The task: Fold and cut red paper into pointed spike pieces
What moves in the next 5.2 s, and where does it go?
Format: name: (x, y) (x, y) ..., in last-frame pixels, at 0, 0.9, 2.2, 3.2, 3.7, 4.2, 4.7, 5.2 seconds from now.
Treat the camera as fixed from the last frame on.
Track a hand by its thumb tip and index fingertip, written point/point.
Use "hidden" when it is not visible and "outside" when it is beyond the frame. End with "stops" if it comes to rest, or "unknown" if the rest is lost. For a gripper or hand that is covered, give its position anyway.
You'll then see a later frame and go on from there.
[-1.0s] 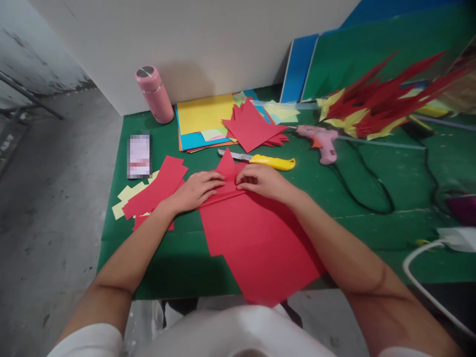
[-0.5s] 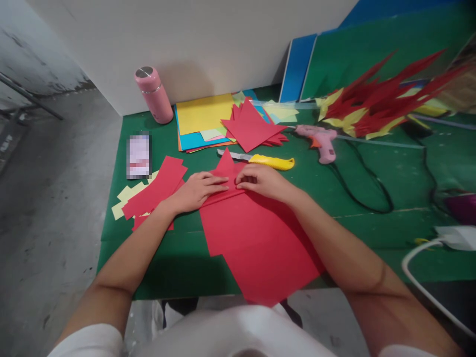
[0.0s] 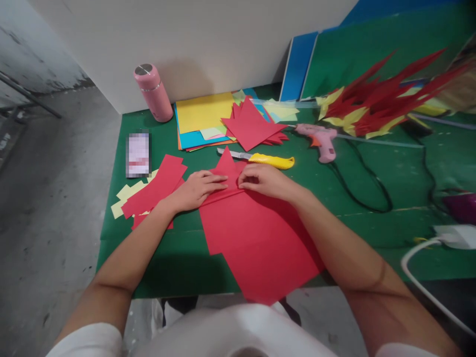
folded red paper sheet: (228, 173) (228, 172) (228, 171) (227, 169) (219, 163) stops
yellow utility knife: (260, 159) (260, 159) (260, 159) (262, 156) (258, 168) (264, 166) stops
left hand: (213, 187)/(228, 187) (205, 186)/(229, 186) (216, 189)/(228, 187) (222, 201)/(229, 182) (218, 192)/(222, 179) (211, 181)/(222, 176) (203, 182)/(223, 177) (202, 181)/(221, 178)
right hand: (238, 184)/(240, 188) (242, 189)/(244, 193) (205, 202)/(203, 205) (266, 163)/(263, 149) (256, 171)/(249, 159) (261, 170)/(243, 169) (253, 170)/(241, 171) (256, 173)/(245, 174)

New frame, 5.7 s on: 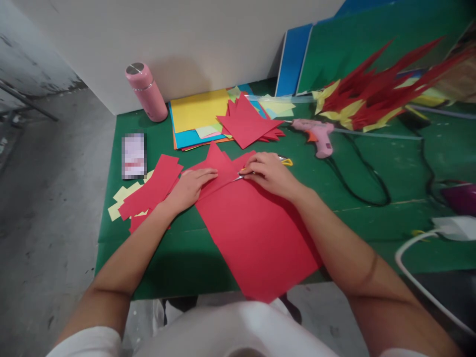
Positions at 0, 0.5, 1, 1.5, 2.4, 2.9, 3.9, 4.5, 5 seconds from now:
yellow utility knife: (257, 169) (256, 172) (251, 174) (249, 176) (241, 180) (239, 182) (231, 192) (264, 159) (271, 162)
left hand: (200, 180)/(218, 176) (201, 180)/(218, 177) (200, 179)/(218, 177) (202, 179)/(219, 177) (205, 178)/(218, 178) (205, 178)/(220, 177) (204, 178)/(219, 177) (216, 193)/(219, 170) (216, 192)/(219, 167)
right hand: (242, 173)/(239, 175) (246, 175)/(244, 178) (239, 177)/(237, 180) (239, 179)/(236, 181) (228, 183)/(226, 187) (229, 185)/(227, 188) (228, 195)/(226, 197) (259, 159)/(255, 155) (240, 174)/(232, 159)

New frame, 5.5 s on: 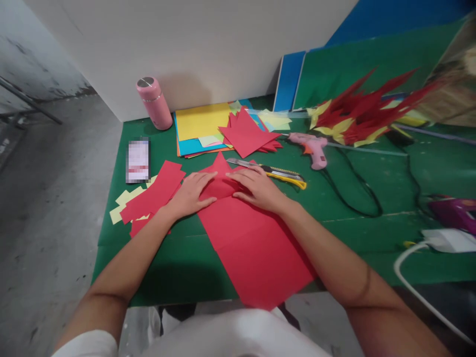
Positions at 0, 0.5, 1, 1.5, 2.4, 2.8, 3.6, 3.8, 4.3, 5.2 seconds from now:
folded red paper sheet: (222, 179) (216, 184) (212, 185) (221, 181) (234, 175) (229, 171) (218, 166) (219, 167) (222, 170) (228, 177)
yellow utility knife: (268, 172) (268, 172) (268, 172) (268, 172) (268, 172) (268, 172) (292, 163) (296, 168) (303, 174) (303, 174)
narrow red paper strip: (216, 191) (190, 173) (167, 186) stops
left hand: (216, 197)/(218, 174) (189, 182)/(192, 165) (173, 188)/(169, 181) (210, 192)/(205, 173) (236, 203)/(222, 168) (221, 194)/(217, 167) (213, 182)/(209, 171) (214, 182)/(207, 168) unknown
right hand: (232, 192)/(225, 176) (232, 199)/(224, 174) (232, 198)/(227, 187) (250, 180)/(243, 181) (257, 171)/(249, 174) (259, 174)/(256, 155) (286, 164)/(289, 151) (289, 166)/(293, 155) (275, 165)/(265, 152) (248, 189)/(232, 181)

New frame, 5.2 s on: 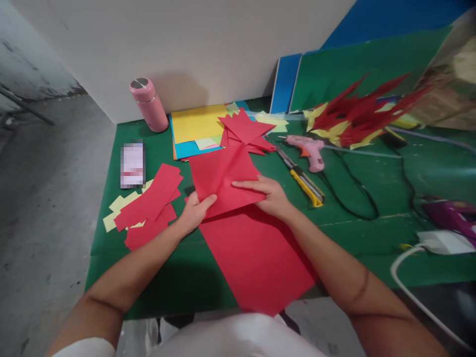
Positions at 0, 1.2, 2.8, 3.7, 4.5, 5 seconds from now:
folded red paper sheet: (226, 181) (231, 191) (241, 170) (232, 183) (239, 185) (275, 158)
left hand: (219, 193)/(218, 185) (216, 187)/(217, 189) (217, 195)/(217, 191) (218, 193)/(203, 183) (224, 199)/(217, 184) (230, 277)/(243, 221)
right hand: (246, 193)/(230, 185) (248, 193)/(237, 194) (257, 175)/(257, 177) (243, 186)/(248, 188) (234, 193)/(236, 194) (270, 162)/(269, 163)

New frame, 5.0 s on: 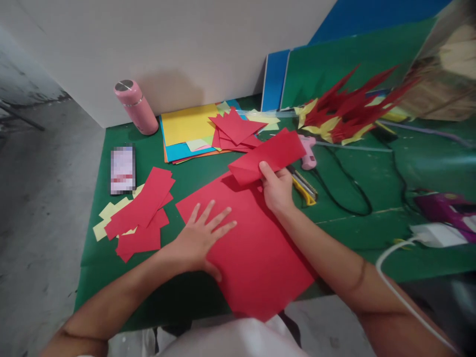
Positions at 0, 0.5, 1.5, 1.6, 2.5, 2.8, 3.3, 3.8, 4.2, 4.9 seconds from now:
folded red paper sheet: (266, 158) (275, 151) (239, 167) (234, 175) (231, 182) (231, 182) (230, 185) (226, 191) (228, 197) (225, 205)
left hand: (226, 281)/(237, 222) (237, 273)/(249, 226) (233, 264)/(234, 232) (239, 256)/(228, 230) (220, 187)/(214, 185) (220, 189)/(215, 187) (219, 190)/(220, 189) (217, 189)/(221, 187) (220, 195)/(227, 187) (220, 199)/(223, 181)
right hand: (261, 161)/(261, 162) (269, 154)/(266, 155) (237, 168)/(239, 173) (232, 175)/(236, 182) (237, 173)/(237, 175) (236, 174)/(237, 178) (235, 177)/(235, 178) (233, 181)/(231, 177) (239, 173)/(240, 177) (235, 177)/(241, 182)

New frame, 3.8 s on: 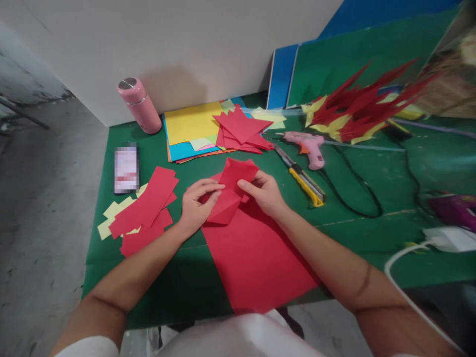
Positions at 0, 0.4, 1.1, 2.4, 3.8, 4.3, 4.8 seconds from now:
folded red paper sheet: (231, 191) (233, 198) (229, 206) (228, 189) (226, 187) (225, 193) (224, 193)
left hand: (221, 189)/(226, 187) (225, 195)/(232, 187) (224, 199)/(227, 181) (221, 189)/(219, 167) (221, 189)/(217, 166) (216, 194)/(217, 170) (213, 196)/(216, 190)
right hand: (238, 182)/(236, 177) (244, 174)/(245, 177) (240, 177)/(246, 182) (230, 184)/(232, 172) (230, 185)/(225, 183) (225, 193)/(216, 193) (222, 194)/(213, 192)

